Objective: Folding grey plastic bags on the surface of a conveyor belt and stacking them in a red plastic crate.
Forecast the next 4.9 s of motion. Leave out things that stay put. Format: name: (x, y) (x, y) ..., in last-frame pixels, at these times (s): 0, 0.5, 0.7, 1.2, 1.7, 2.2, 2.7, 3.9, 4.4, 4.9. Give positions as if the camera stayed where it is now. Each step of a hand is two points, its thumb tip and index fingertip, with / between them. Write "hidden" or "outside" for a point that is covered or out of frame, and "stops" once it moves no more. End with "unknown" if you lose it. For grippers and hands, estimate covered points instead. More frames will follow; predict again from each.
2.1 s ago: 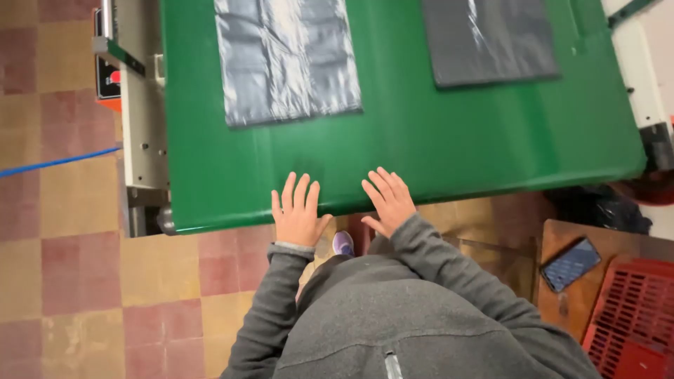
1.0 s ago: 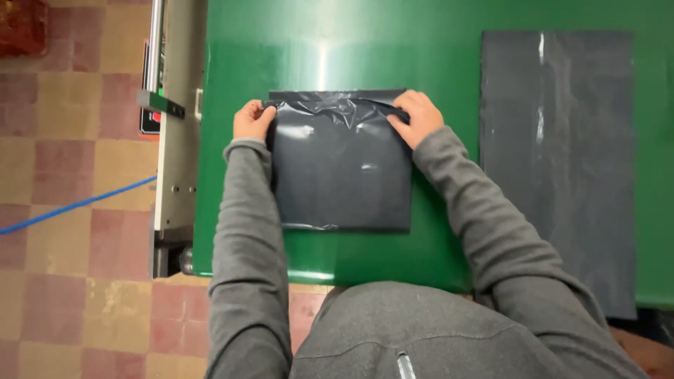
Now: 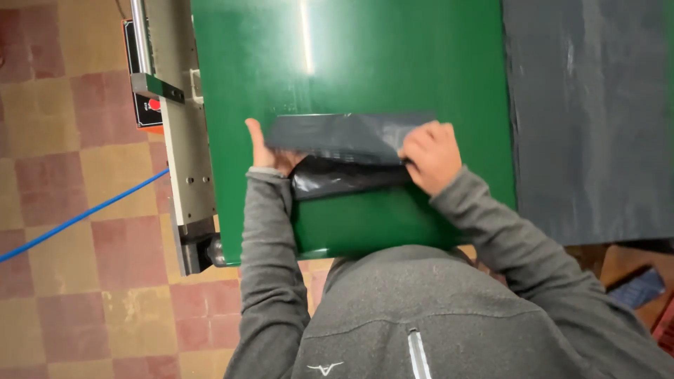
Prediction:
glossy grey plastic bag: (348, 149) (361, 159) (368, 162) (394, 156) (396, 162) stops
wide dark grey plastic bag: (592, 116) (592, 116) (592, 116) (592, 116) (592, 116) (646, 135) (561, 126) (618, 163) (636, 180) (605, 175)
left hand: (244, 122)/(298, 114) (316, 203)/(315, 188) (324, 209)/(321, 205) (357, 140)/(353, 152) (504, 251)/(539, 222) (548, 241)/(547, 235) (485, 71)/(479, 67) (531, 187)/(512, 157) (583, 206)/(576, 200) (586, 156)/(572, 142)
right hand: (408, 158)/(404, 152) (413, 183)/(410, 177) (384, 211)/(376, 189) (409, 177)/(404, 168) (579, 256)/(597, 207) (656, 243)/(640, 231) (613, 60)/(613, 51) (618, 197)/(620, 185) (556, 242)/(545, 221) (592, 192)/(585, 189)

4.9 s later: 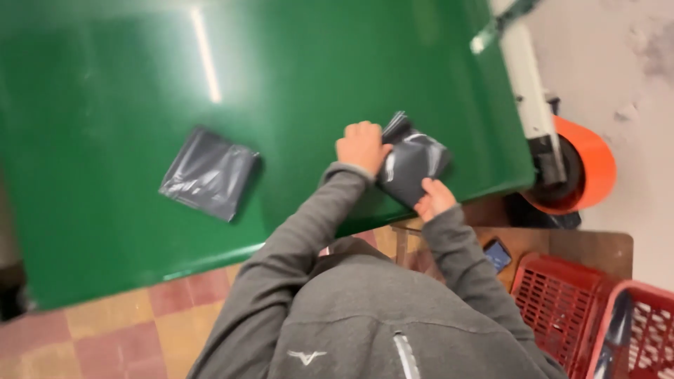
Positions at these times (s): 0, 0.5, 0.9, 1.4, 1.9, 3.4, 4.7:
glossy grey plastic bag: (210, 174) (210, 174) (206, 140) (292, 227) (634, 362) hidden hidden
wide dark grey plastic bag: (411, 163) (251, 167) (246, 169) (290, 215) (643, 369) hidden hidden
left hand: (392, 148)/(377, 137) (208, 170)/(188, 163) (214, 156)/(188, 136) (291, 221)/(298, 210) (483, 302)/(503, 289) (320, 267)/(310, 263) (202, 274)/(171, 234)
right hand: (426, 180)/(423, 178) (273, 184)/(280, 155) (250, 178)/(269, 146) (311, 231)/(321, 192) outside (584, 288)/(606, 295) (235, 262)/(221, 225)

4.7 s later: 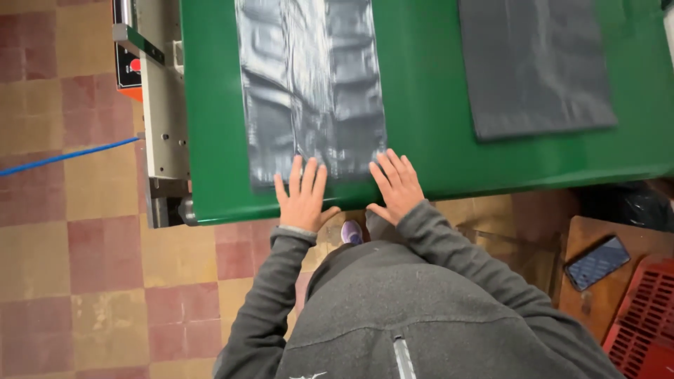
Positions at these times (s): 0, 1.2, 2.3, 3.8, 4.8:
glossy grey plastic bag: (312, 84) (319, 78) (323, 87) (359, 101) (359, 101)
wide dark grey plastic bag: (537, 63) (537, 63) (537, 63) (537, 63) (480, 96)
left hand: (337, 212)/(323, 167) (246, 55)/(239, 58) (262, 91)/(255, 79) (489, 195)/(506, 160) (435, 18)/(425, 24)
right hand: (369, 206)/(373, 163) (359, 15)/(363, 3) (372, 110)/(369, 103) (525, 186)/(547, 146) (526, 15)/(529, 5)

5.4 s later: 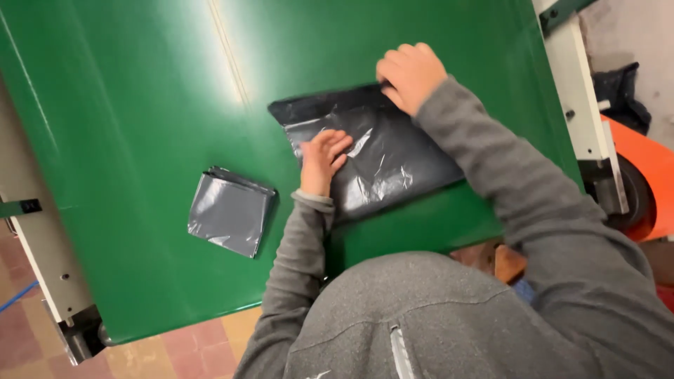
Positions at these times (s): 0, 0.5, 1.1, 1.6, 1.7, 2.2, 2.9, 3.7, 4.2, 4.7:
glossy grey plastic bag: (231, 212) (231, 212) (231, 212) (231, 212) (231, 212) (231, 212) (226, 180) (512, 365) (624, 366) hidden
wide dark grey plastic bag: (374, 153) (379, 180) (401, 189) (425, 178) (432, 176) (296, 201) (267, 194) (489, 341) (626, 364) outside
left hand: (321, 141)/(337, 136) (295, 196)/(293, 176) (366, 247)/(360, 244) (398, 167)/(382, 166) (401, 167)/(383, 159) (241, 226)/(231, 216) (232, 190)/(210, 181) (499, 363)/(463, 323) (434, 308)/(427, 306) (410, 317)/(405, 309)
right hand: (385, 92)/(384, 81) (424, 205)/(420, 202) (390, 256)/(377, 237) (444, 201)/(438, 197) (444, 198)/(448, 202) (320, 211)/(324, 193) (265, 207)/(280, 174) outside/(569, 377) outside outside

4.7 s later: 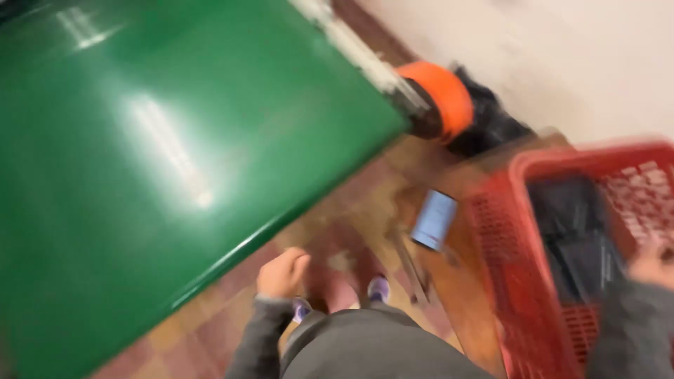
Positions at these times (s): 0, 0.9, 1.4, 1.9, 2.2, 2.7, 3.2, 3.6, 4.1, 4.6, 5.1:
glossy grey plastic bag: hidden outside outside (68, 270) (74, 244) (126, 216) (101, 218) (96, 245) (112, 248) (183, 230) (139, 235)
left hand: (306, 258)/(304, 255) (165, 364)/(152, 371) (169, 337)/(143, 314) outside/(119, 364) (39, 304)/(36, 295) (50, 215)/(39, 218) (58, 223)/(91, 216) (24, 277)/(66, 257) (131, 312)/(125, 311) (160, 234)/(150, 244) (280, 255)/(271, 221)
right hand: (641, 241)/(646, 239) (196, 332)/(171, 315) (190, 317)/(162, 296) (214, 301)/(192, 298) (171, 233)/(167, 220) (120, 163)/(112, 147) (102, 176)/(96, 171) (148, 237)/(138, 237) (143, 296)/(116, 281) (216, 254)/(211, 243) (294, 238)/(283, 197)

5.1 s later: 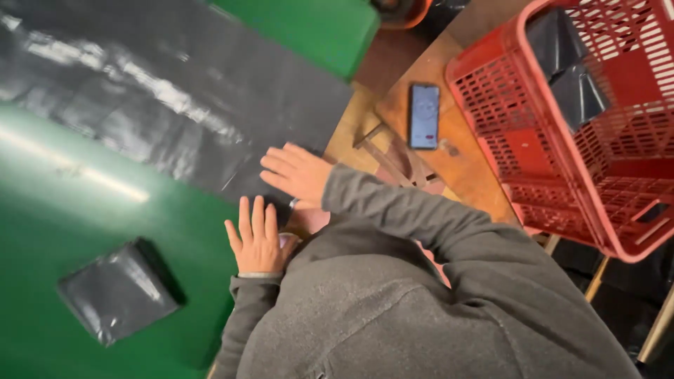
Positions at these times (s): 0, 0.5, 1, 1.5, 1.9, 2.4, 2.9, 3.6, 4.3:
wide dark grey plastic bag: (179, 95) (179, 72) (169, 151) (191, 147) (174, 138) (203, 157) (207, 146) (251, 95) (138, 240)
left hand: (293, 234)/(265, 206) (275, 201)/(270, 189) (211, 237)/(202, 231) (87, 193)/(91, 198) (86, 160)/(36, 174) (123, 236)/(151, 196) (247, 209)/(243, 210) (202, 127)/(189, 126) (82, 303)/(62, 309)
right hand: (296, 208)/(263, 172) (327, 134)/(299, 104) (307, 97)/(294, 93) (114, 84)/(93, 72) (125, 82)/(104, 71) (232, 128)/(221, 132) (259, 196)/(217, 189) (272, 104)/(283, 101) (153, 252)/(129, 229)

